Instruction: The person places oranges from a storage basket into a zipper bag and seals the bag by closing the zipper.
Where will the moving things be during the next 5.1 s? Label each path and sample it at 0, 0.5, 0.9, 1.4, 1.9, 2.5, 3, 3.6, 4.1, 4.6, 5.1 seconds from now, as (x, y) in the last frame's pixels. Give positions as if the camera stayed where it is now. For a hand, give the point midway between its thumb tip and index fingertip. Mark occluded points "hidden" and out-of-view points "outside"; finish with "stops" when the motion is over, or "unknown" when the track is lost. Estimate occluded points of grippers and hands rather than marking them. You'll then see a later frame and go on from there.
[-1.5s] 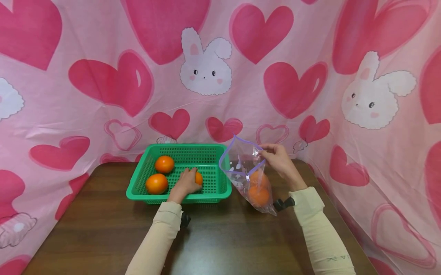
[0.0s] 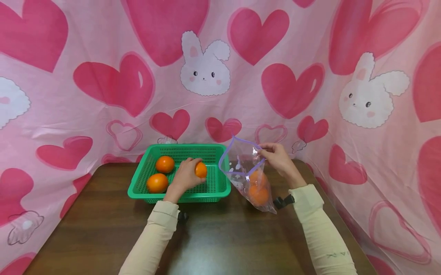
orange: (200, 170) (202, 166) (204, 162) (206, 160) (209, 157) (216, 154) (221, 154) (227, 155) (231, 156) (234, 157) (238, 157)
left hand: (204, 170) (206, 166) (209, 163) (209, 160) (213, 157) (222, 155) (228, 154) (233, 155) (237, 155) (240, 157) (244, 159)

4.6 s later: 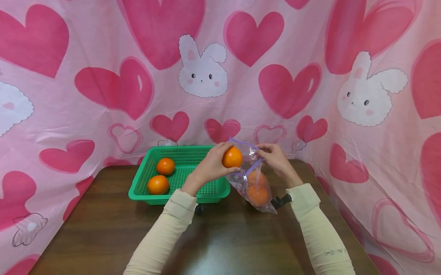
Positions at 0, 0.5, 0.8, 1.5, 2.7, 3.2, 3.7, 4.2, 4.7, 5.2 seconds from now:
orange: (232, 157) (236, 158) (238, 158) (241, 164) (242, 187) stops
left hand: (238, 157) (242, 159) (244, 159) (247, 159) (212, 159) (193, 163) (175, 168) (163, 175) (162, 177) (163, 180)

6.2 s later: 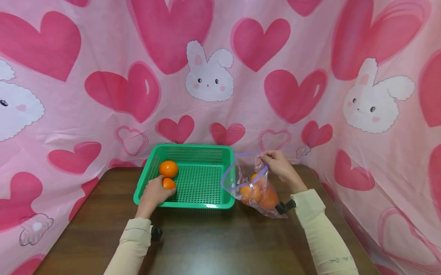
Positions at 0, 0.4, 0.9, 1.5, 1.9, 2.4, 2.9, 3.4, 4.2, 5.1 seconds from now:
orange: (167, 186) (166, 188) (165, 185) (167, 175) (172, 171) (178, 168) (189, 167) (200, 168) (214, 167) (230, 168)
left hand: (169, 185) (167, 187) (167, 183) (168, 173) (172, 168) (180, 165) (192, 165) (204, 166) (217, 166) (233, 170)

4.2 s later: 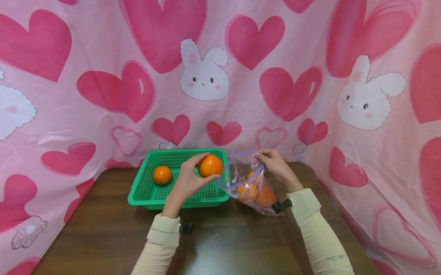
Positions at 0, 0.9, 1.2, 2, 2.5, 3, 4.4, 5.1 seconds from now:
orange: (210, 167) (225, 168) (230, 168) (239, 166) (243, 166) (243, 182) stops
left hand: (214, 165) (229, 169) (233, 170) (244, 169) (247, 169) (242, 166) (184, 156) (173, 165)

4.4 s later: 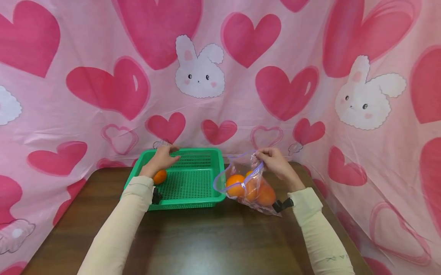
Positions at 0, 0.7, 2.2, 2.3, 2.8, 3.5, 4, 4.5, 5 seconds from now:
orange: (158, 176) (158, 176) (161, 168) (161, 167) (165, 160) (174, 155) (176, 154) (180, 153) (189, 155)
left hand: (178, 153) (168, 162) (165, 170) (165, 169) (172, 163) (180, 160) (183, 159) (188, 158) (197, 160)

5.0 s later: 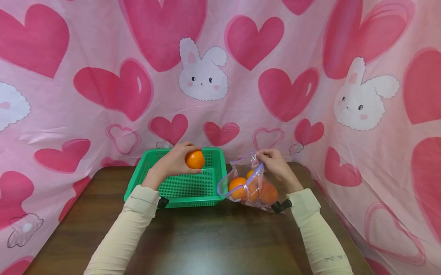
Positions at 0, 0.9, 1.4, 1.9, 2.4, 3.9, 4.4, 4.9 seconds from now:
orange: (238, 188) (238, 188) (238, 188) (238, 188) (238, 188) hidden hidden (238, 176)
orange: (194, 160) (221, 172) (236, 176) (240, 175) (241, 174) (249, 172) (247, 172) (243, 167)
left hand: (201, 163) (228, 176) (243, 179) (246, 178) (246, 177) (247, 195) (246, 192) (242, 188)

